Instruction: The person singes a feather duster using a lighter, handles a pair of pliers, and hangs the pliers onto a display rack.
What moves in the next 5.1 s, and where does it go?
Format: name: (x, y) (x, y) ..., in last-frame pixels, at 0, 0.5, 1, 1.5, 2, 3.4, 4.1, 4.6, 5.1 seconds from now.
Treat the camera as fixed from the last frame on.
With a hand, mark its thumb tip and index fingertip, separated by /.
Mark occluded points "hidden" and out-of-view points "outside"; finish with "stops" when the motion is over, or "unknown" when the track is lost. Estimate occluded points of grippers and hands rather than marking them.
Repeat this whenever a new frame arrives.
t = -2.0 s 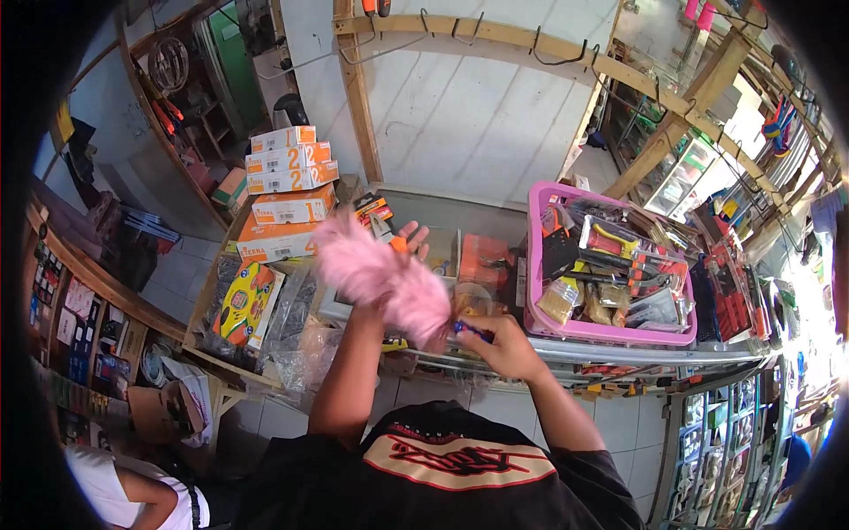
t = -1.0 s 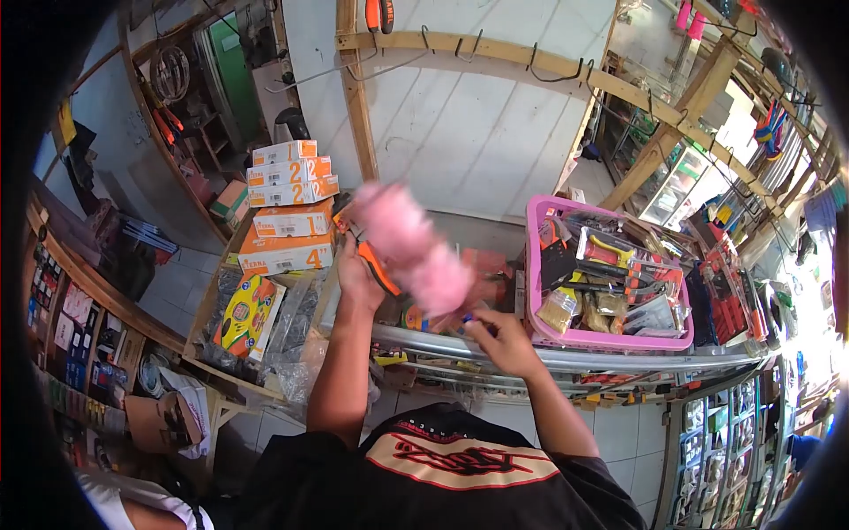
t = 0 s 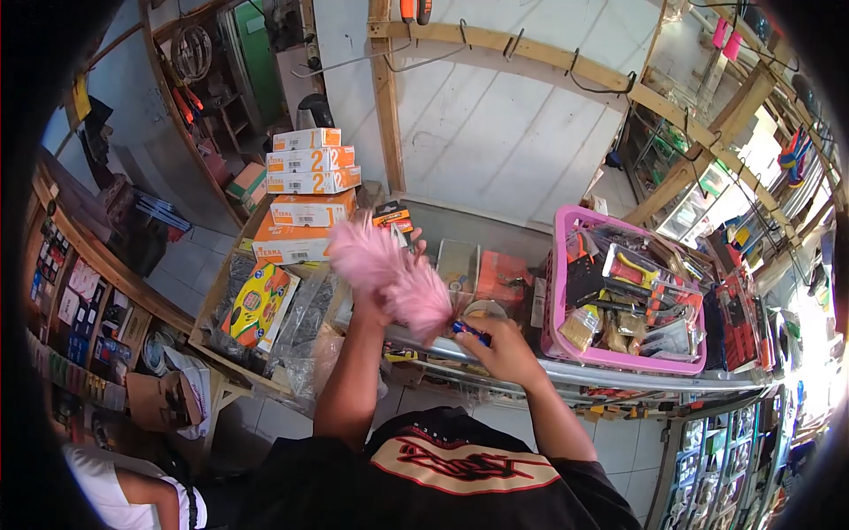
pink feather duster: (398, 280) (388, 270) (404, 256) (398, 259) (422, 253) (442, 269) (408, 286) (401, 279) (466, 248)
orange-handled pliers on card: (395, 228) (389, 227) (401, 268) (407, 237) (392, 264) (391, 247) (344, 234) (343, 226) (376, 261)
left hand: (365, 243)/(404, 228) (362, 246)/(401, 226) (379, 236)/(410, 231) (389, 241)/(420, 239) (364, 232)/(396, 229) (356, 235)/(393, 219) (331, 249)/(364, 229) (343, 255)/(376, 237) (331, 256)/(374, 240)
right hand: (464, 333)/(464, 316) (455, 313)/(457, 311) (464, 312)/(464, 310) (460, 313)/(459, 311) (475, 316)/(476, 304) (478, 337)/(482, 328) (460, 343)/(461, 337) (450, 341)/(453, 335) (486, 334)/(481, 334)

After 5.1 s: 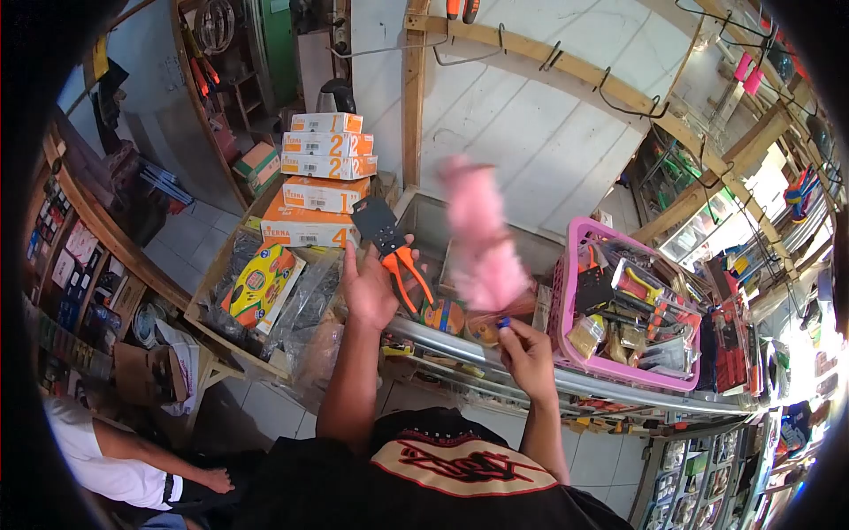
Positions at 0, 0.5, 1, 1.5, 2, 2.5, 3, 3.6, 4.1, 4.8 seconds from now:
pink feather duster: (484, 248) (438, 257) (463, 267) (441, 275) (429, 261) (443, 267) (453, 277) (491, 257) (476, 248) (423, 244)
orange-handled pliers on card: (393, 252) (400, 262) (397, 249) (387, 209) (450, 275) (435, 239) (419, 203) (446, 261) (441, 275) (406, 303)
left hand: (348, 241)/(393, 231) (361, 244)/(404, 239) (381, 231)/(404, 223) (401, 234)/(430, 221) (408, 242)/(434, 234) (402, 237)/(426, 229) (421, 228)/(450, 223) (426, 227)/(459, 230) (432, 243)/(455, 247) (422, 261)/(425, 266)
right hand: (496, 334)/(491, 334) (477, 331)/(475, 335) (498, 349)/(491, 353) (486, 350)/(484, 341) (469, 338)/(468, 329) (483, 342)/(485, 334) (496, 347)/(498, 339) (501, 334)/(504, 329) (492, 327)/(491, 320) (478, 300)/(477, 293)

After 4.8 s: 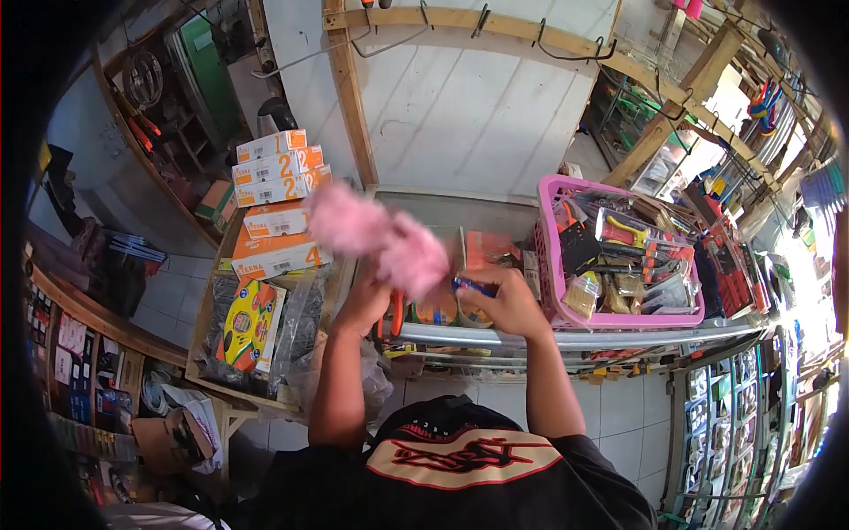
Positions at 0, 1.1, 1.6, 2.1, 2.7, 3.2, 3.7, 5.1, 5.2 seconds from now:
pink feather duster: (391, 245) (430, 227) stops
orange-handled pliers on card: (391, 307) (409, 230) (544, 108) outside outside hidden outside outside outside
left hand: (396, 261)/(401, 264) (380, 199)/(429, 202) (586, 149)/(534, 58) (572, 86)/outside unknown
right hand: (463, 286)/(460, 279) (428, 299)/(444, 214) (571, 223)/(580, 116) (605, 83)/(566, 36) outside unknown

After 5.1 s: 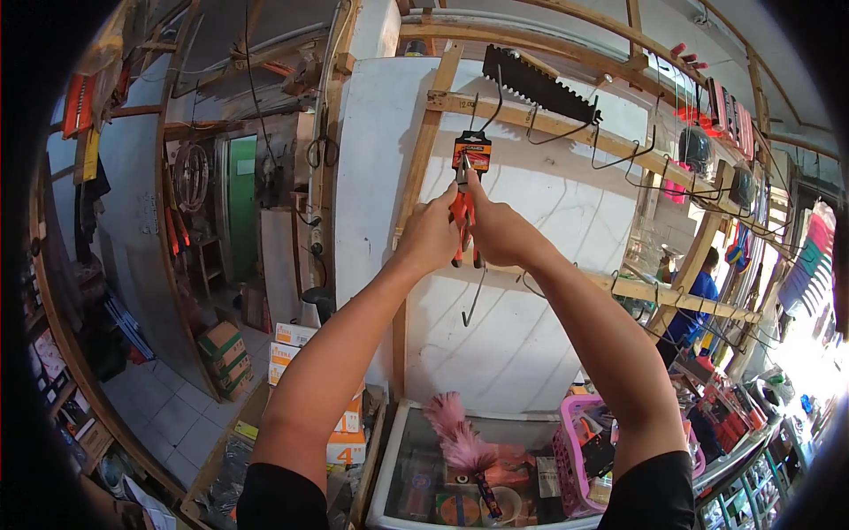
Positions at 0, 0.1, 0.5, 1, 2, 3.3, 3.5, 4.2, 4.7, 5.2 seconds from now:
orange-handled pliers on card: (466, 192) (465, 192) (467, 189) (463, 189) (463, 225) (463, 225) (463, 225) (463, 225) hidden hidden
orange-handled cutting pliers on card: (593, 445) (593, 445) (593, 445) (593, 445) hidden (602, 444) (613, 447) (475, 494) (431, 502) (435, 506)
left hand: (456, 221)/(451, 181) (455, 222)/(451, 182) (463, 215)/(452, 175) (462, 226)/(447, 180) (557, 451)/(569, 441) (605, 463)/(607, 445) (610, 466)/(613, 449) (466, 500)/(480, 497) (431, 512)/(444, 507) (428, 513)/(447, 509)
right hand: (473, 229)/(477, 172) (475, 234)/(479, 176) (465, 254)/(481, 189) (474, 255)/(476, 190) (597, 416)/(599, 386) (622, 481)/(630, 445) (620, 475)/(633, 436) outside/(520, 494) (480, 513)/(489, 499) (477, 503)/(484, 481)

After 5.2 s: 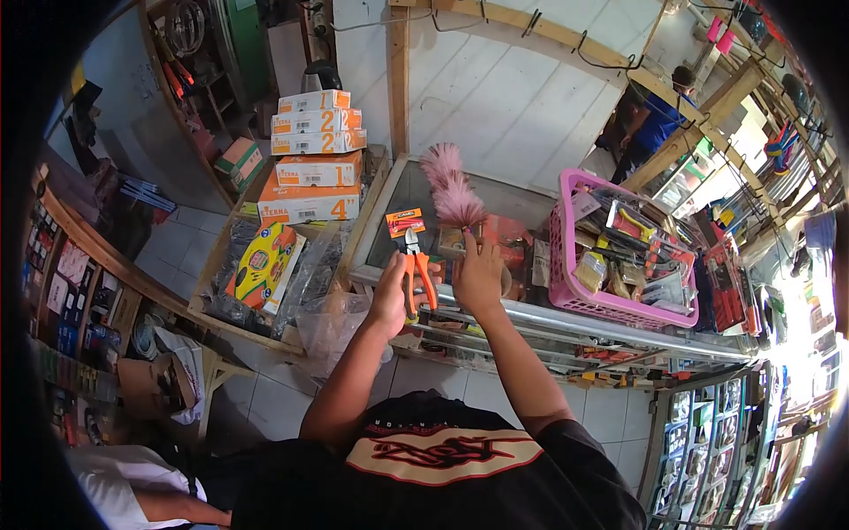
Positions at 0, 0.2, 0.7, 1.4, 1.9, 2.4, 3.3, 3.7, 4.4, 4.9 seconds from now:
pink feather duster: (455, 196) (456, 198) (410, 281) (417, 273) (445, 253) (443, 262) (432, 306) (474, 295) (460, 340) (492, 355)
orange-handled cutting pliers on card: (413, 252) (414, 246) (391, 218) (403, 205) (406, 237) (394, 252) (430, 231) (452, 231) (476, 266) (502, 282)
left hand: (400, 252)/(423, 254) (401, 246)/(423, 244) (377, 241)/(406, 234) (382, 233)/(423, 233) (367, 224)/(419, 225) (354, 241)/(404, 243) (396, 255)/(444, 260) (405, 246)/(475, 248) (435, 261)/(487, 266) (468, 285)/(515, 280)
right hand: (460, 260)/(469, 233) (468, 260)/(474, 233) (476, 331)/(475, 314) (468, 344)/(469, 329) (466, 337)/(471, 327) (451, 351)/(456, 338) (475, 383)/(478, 371) (510, 372)/(512, 359) (522, 390)/(522, 375) (537, 419)/(537, 404)

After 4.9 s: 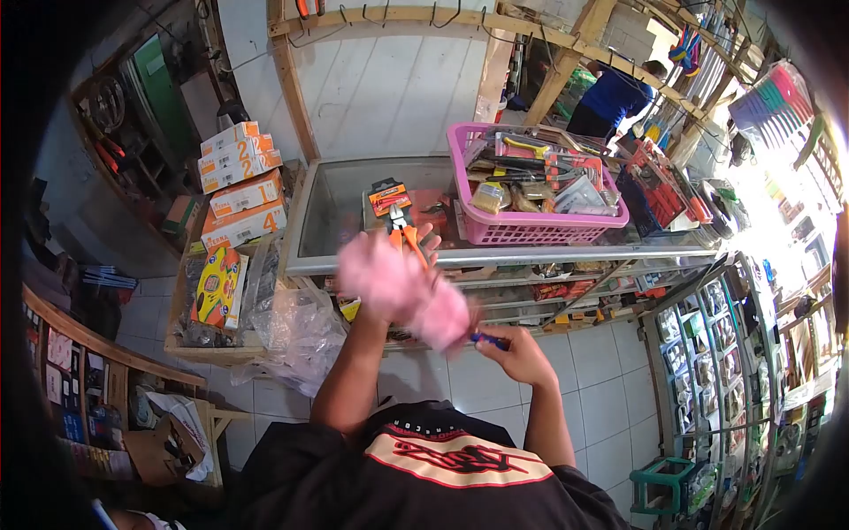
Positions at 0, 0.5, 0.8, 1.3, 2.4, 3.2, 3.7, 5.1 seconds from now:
pink feather duster: (411, 291) (447, 320) (440, 275) (430, 288) (456, 275) (393, 263) (389, 233) (417, 229)
orange-handled cutting pliers on card: (397, 224) (380, 240) (381, 237) (384, 232) (417, 279) (404, 231) (392, 204) (371, 240)
left hand: (367, 233)/(410, 220) (351, 254)/(392, 232) (398, 275)/(424, 256) (379, 267)/(417, 246) (407, 270)/(426, 271) (389, 257)/(402, 250) (373, 221)/(401, 234) (356, 223)/(386, 227)
right hand: (480, 344)/(477, 332) (499, 368)/(496, 366) (485, 347)/(482, 339) (478, 350)/(479, 339) (498, 343)/(495, 334) (456, 303)/(457, 294) (451, 279)/(457, 270) (464, 295)/(467, 283)

